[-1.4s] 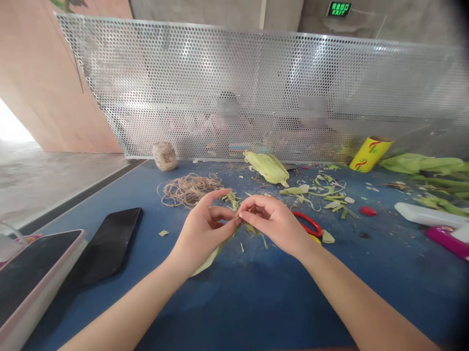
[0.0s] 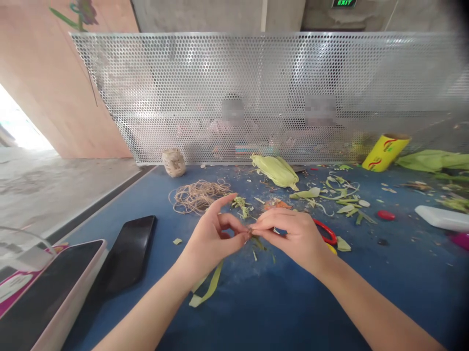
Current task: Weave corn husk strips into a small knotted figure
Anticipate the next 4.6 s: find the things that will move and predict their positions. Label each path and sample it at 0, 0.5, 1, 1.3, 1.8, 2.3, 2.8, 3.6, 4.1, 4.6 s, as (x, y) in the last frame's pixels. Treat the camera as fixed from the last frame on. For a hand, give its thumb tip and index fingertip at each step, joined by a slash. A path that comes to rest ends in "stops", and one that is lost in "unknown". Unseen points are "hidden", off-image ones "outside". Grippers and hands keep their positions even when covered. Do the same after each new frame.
bundle of green corn husk strips: (218, 270) (225, 271) (227, 274) (227, 271) (226, 270) (223, 273) (222, 270) (248, 234) (232, 241) (230, 238)
left hand: (252, 235)/(237, 198) (248, 227)/(231, 193) (250, 230)/(229, 188) (252, 229)/(230, 188) (251, 230)/(231, 189) (248, 235)/(234, 189) (240, 230)/(232, 191) (235, 229)/(230, 196) (240, 220)/(231, 195) (243, 220)/(245, 218)
right hand: (258, 232)/(254, 237) (264, 228)/(262, 238) (263, 233)/(263, 241) (264, 233)/(264, 241) (265, 233)/(264, 242) (263, 245)/(262, 246) (263, 235)/(264, 242) (259, 253)/(264, 270) (261, 222)/(261, 228) (257, 225)/(258, 227)

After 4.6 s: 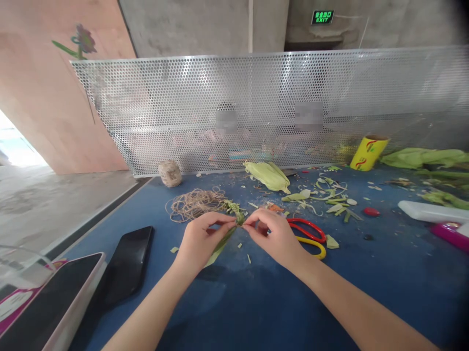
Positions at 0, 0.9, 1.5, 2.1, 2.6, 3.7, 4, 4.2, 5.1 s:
bundle of green corn husk strips: (223, 242) (232, 239) (236, 229) (229, 237) (232, 244) (227, 245) (225, 242) (225, 244) (229, 234)
red and yellow handled scissors: (302, 235) (302, 235) (302, 235) (302, 235) (302, 235) (302, 235) (291, 233) (291, 236) (282, 238)
left hand: (234, 225)/(236, 223) (237, 227)/(235, 236) (241, 234)/(241, 229) (236, 234)/(243, 235) (240, 230)/(241, 226) (232, 227)/(238, 227) (227, 227)/(236, 225) (230, 227)/(235, 225) (227, 227)/(231, 226)
right hand: (248, 228)/(248, 230) (246, 239)/(252, 248) (247, 228)/(250, 240) (247, 237)/(249, 231) (248, 232)/(244, 229) (272, 223)/(271, 213) (308, 240)/(302, 238) (310, 243)/(302, 234) (282, 243)/(286, 228)

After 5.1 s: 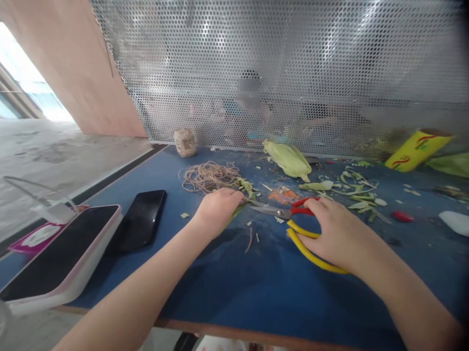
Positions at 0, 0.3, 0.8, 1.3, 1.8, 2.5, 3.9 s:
red and yellow handled scissors: (300, 222) (301, 222) (308, 221) (310, 224) (311, 227) stops
left hand: (237, 201)/(241, 201) (247, 202)/(249, 203) (256, 205)/(256, 204) (254, 201)/(259, 197) (257, 206)/(262, 202) (256, 209)/(259, 211) (253, 205)/(257, 206)
right hand: (295, 228)/(302, 213) (294, 227)/(303, 215) (292, 225)/(305, 214) (292, 228)/(298, 218) (286, 230)/(302, 219) (283, 233)/(303, 227) (277, 235)/(297, 227)

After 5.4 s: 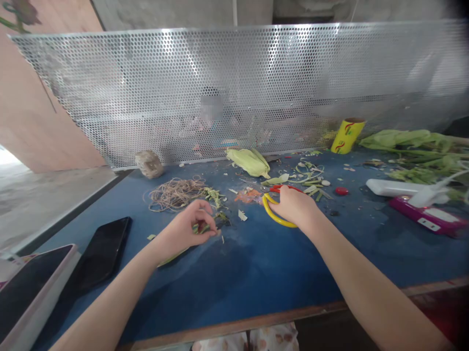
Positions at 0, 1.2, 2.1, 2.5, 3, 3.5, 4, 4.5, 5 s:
bundle of green corn husk strips: (195, 232) (202, 231) (202, 231) (187, 242) (190, 213) (211, 198) (195, 191) (187, 189) (187, 188)
red and yellow handled scissors: (274, 202) (327, 156) (303, 168) (280, 193) (257, 219) stops
left hand: (214, 232)/(210, 217) (268, 176)/(267, 175) (260, 173)/(257, 165) (214, 227)/(212, 216) (206, 218)/(217, 217) (199, 208)/(192, 196) (186, 195)/(194, 199) (179, 191)/(183, 192) (182, 193)/(186, 194)
right hand: (265, 200)/(280, 199) (306, 158)/(311, 158) (296, 176)/(299, 174) (274, 200)/(277, 196) (254, 215)/(254, 207) (229, 212)/(229, 213) (205, 233)/(204, 233) (217, 215)/(215, 227) (222, 208)/(215, 201)

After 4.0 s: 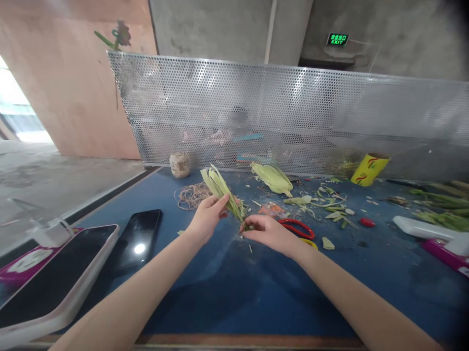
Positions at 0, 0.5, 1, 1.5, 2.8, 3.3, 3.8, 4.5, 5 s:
bundle of green corn husk strips: (224, 194) (218, 191) (219, 190) (223, 195) (249, 205) (253, 214) (250, 205) (258, 212) (245, 219)
left hand: (233, 194)/(235, 200) (226, 190)/(226, 192) (232, 191)/(231, 194) (236, 194)/(235, 198) (252, 212)/(255, 220) (243, 200)/(267, 212) (218, 190)/(265, 208) (255, 217)/(257, 215) (247, 205)/(251, 206)
right hand: (243, 234)/(241, 234) (256, 219)/(252, 230) (265, 212)/(255, 205) (254, 232)/(250, 242) (260, 223)/(263, 217) (264, 220)/(265, 214) (269, 215)/(267, 214) (266, 215)/(270, 210) (268, 212)/(267, 210)

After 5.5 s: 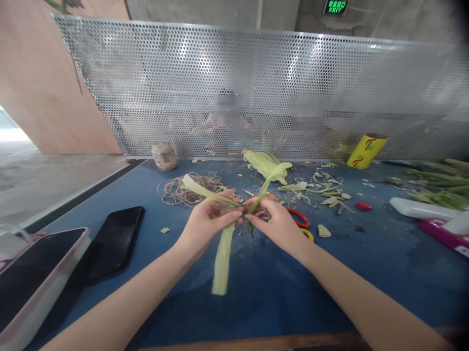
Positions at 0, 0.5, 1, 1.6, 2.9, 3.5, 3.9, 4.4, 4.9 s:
bundle of green corn husk strips: (238, 208) (237, 210) (248, 209) (248, 215) (187, 175) (171, 179) (167, 176) (158, 174) (140, 169)
left hand: (242, 212)/(234, 192) (246, 215)/(243, 203) (234, 199)/(235, 205) (249, 225)/(252, 220) (187, 175)/(189, 176) (175, 169)/(177, 174) (172, 167)/(173, 172) (161, 163)/(164, 170) (135, 158)/(142, 171)
right hand: (248, 218)/(245, 209) (249, 213)/(250, 213) (253, 206)/(258, 207) (251, 209)/(254, 207) (232, 192)/(229, 192) (211, 187)/(211, 183) (218, 171)/(216, 165) (204, 179)/(206, 174) (208, 155)/(216, 151)

